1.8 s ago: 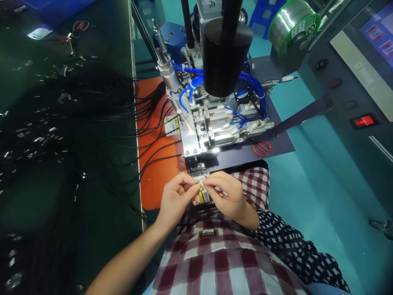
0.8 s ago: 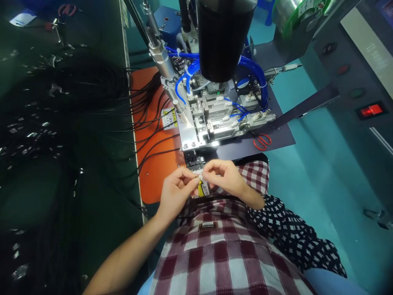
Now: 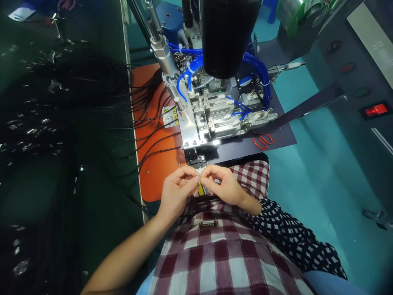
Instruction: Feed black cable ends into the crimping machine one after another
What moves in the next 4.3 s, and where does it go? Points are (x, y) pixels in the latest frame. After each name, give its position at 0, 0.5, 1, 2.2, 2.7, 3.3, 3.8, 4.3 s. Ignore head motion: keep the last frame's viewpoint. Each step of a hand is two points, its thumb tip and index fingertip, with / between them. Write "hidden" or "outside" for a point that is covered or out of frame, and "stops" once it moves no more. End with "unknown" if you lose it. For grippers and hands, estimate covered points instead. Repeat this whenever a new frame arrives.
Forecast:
left hand: (200, 176)/(198, 176) (199, 173)/(198, 178) (199, 173)/(196, 179) (198, 172)/(195, 178) (198, 172)/(195, 178) (199, 173)/(196, 179) (202, 179)/(200, 178) (191, 165)/(193, 165)
right hand: (200, 180)/(203, 183) (200, 179)/(201, 183) (203, 174)/(203, 177) (201, 172)/(203, 176) (202, 174)/(203, 178) (202, 174)/(202, 177) (203, 175)/(205, 180) (207, 158)/(208, 161)

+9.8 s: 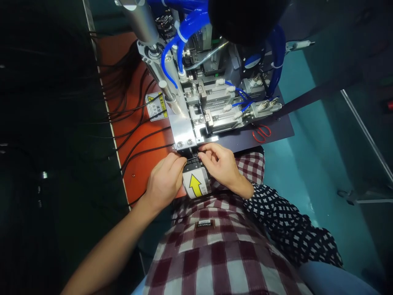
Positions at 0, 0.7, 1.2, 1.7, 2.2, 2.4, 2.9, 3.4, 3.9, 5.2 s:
black cable: (132, 204) (132, 206) (132, 205) (132, 206) (133, 205) (135, 206) (137, 205) (138, 206) (136, 207) (222, 200)
left hand: (183, 164)/(188, 162) (180, 164)/(191, 160) (181, 164)/(190, 160) (181, 164)/(191, 161) (180, 164)/(190, 160) (179, 169)/(189, 160) (191, 169)/(198, 158) (189, 169)/(198, 157) (188, 170)/(195, 158) (155, 164)/(153, 144)
right hand: (200, 153)/(200, 153) (202, 153)/(202, 157) (205, 158)/(204, 162) (206, 157)/(205, 161) (205, 156)/(205, 159) (204, 152)/(206, 157) (203, 149)/(204, 159) (201, 152)/(204, 158) (202, 152)/(204, 157) (225, 150)/(224, 154)

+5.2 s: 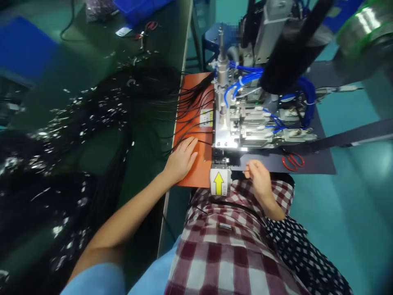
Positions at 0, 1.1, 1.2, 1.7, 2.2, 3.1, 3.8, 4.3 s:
black cable: (174, 148) (179, 176) stops
left hand: (193, 157)/(196, 143) (225, 179)/(228, 182) (224, 180)/(226, 182) (221, 179)/(221, 179) (224, 174)/(221, 177) stops
right hand: (249, 162)/(247, 167) (234, 179)/(233, 175) (235, 178)/(233, 176) (227, 176)/(227, 179) (224, 178)/(224, 183) (225, 175)/(226, 178) stops

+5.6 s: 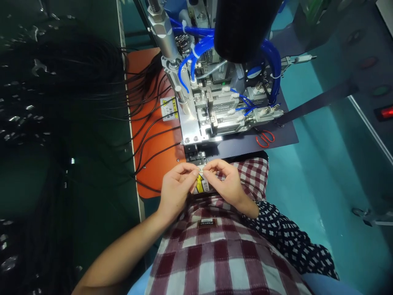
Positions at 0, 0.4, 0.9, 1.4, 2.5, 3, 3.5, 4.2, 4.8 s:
left hand: (198, 170)/(198, 172) (199, 171)/(199, 174) (199, 171)/(198, 173) (198, 171)/(197, 174) (197, 171)/(197, 173) (197, 170)/(197, 172) (198, 171)/(198, 173) (199, 172)/(197, 172) (205, 177)/(203, 176)
right hand: (205, 171)/(204, 172) (200, 178)/(202, 185) (203, 173)/(204, 176) (202, 172)/(203, 174) (201, 173)/(203, 175) (201, 175)/(202, 177) (202, 172)/(202, 173) (202, 171)/(205, 175) (206, 173)/(209, 179)

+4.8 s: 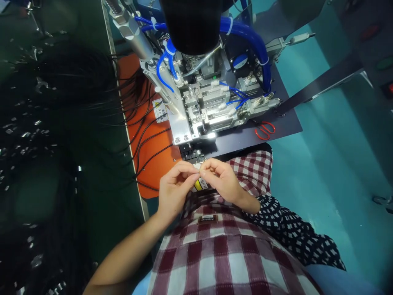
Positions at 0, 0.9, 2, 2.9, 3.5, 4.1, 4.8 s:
black cable: (149, 187) (148, 191) (145, 185) (145, 185) (144, 185) (145, 185) (147, 168)
left hand: (199, 174)/(197, 173) (195, 178)/(195, 179) (195, 170)/(194, 171) (195, 171)/(194, 173) (194, 171)/(193, 171) (196, 172)/(194, 170) (184, 161)/(192, 156)
right hand: (199, 171)/(203, 176) (203, 175)/(206, 180) (197, 173)/(200, 179) (197, 170)/(200, 171) (199, 169)/(200, 171) (199, 167)/(202, 173) (201, 151)/(204, 155)

